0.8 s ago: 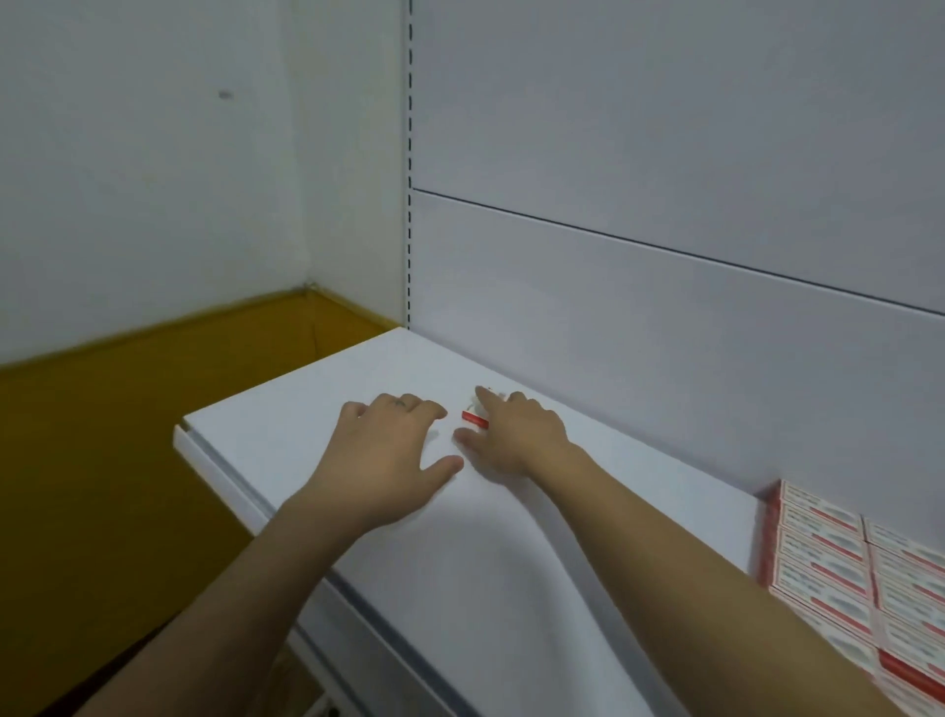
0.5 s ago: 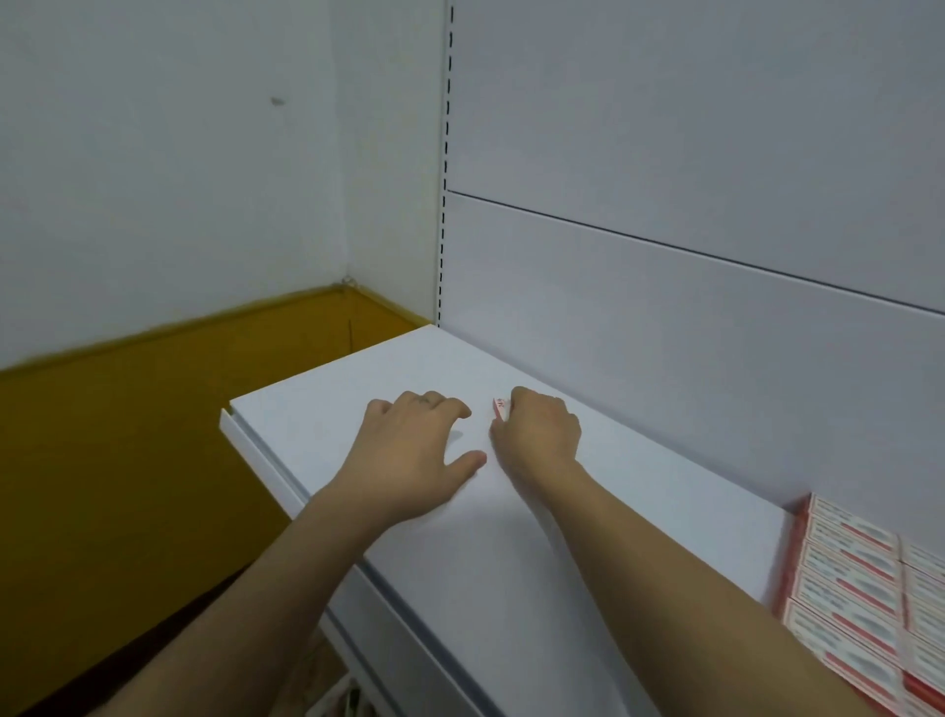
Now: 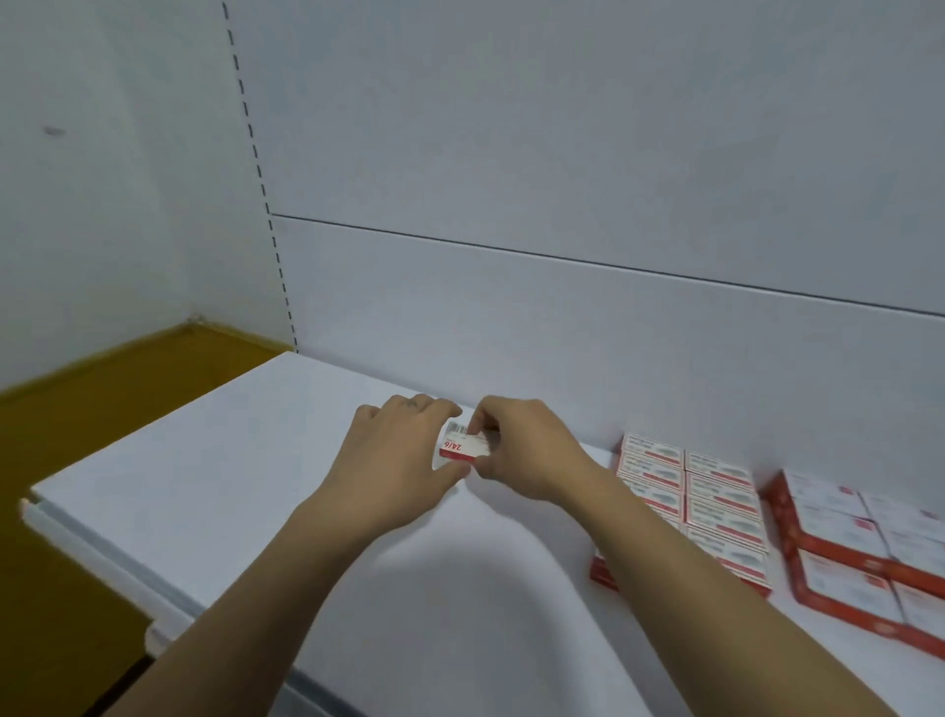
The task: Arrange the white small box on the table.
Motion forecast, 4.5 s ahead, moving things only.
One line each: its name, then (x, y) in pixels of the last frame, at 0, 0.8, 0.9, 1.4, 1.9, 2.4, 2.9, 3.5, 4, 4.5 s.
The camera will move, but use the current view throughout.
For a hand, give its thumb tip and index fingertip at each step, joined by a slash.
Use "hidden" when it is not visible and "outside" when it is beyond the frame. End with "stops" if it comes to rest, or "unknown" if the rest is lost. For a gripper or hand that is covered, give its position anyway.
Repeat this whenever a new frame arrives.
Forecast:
small white and red staple box: (467, 442) (938, 558) (929, 569) outside (935, 562) (903, 596) (826, 629) (860, 652) (860, 652) hidden
left hand: (485, 451)/(473, 392) (787, 545)/(795, 488) (782, 550)/(788, 488) (804, 497)/(823, 510) (779, 499)/(774, 479) (785, 527)/(782, 527) (663, 590)/(669, 547) (789, 576)/(768, 528) (850, 593)/(852, 577) (868, 601)/(853, 579)
right hand: (484, 462)/(481, 430) (827, 564)/(840, 499) (827, 571)/(827, 515) (882, 531)/(853, 522) (787, 565)/(788, 559) (780, 594)/(789, 536) (740, 612)/(740, 570) (866, 584)/(857, 546) outside outside/(941, 608)

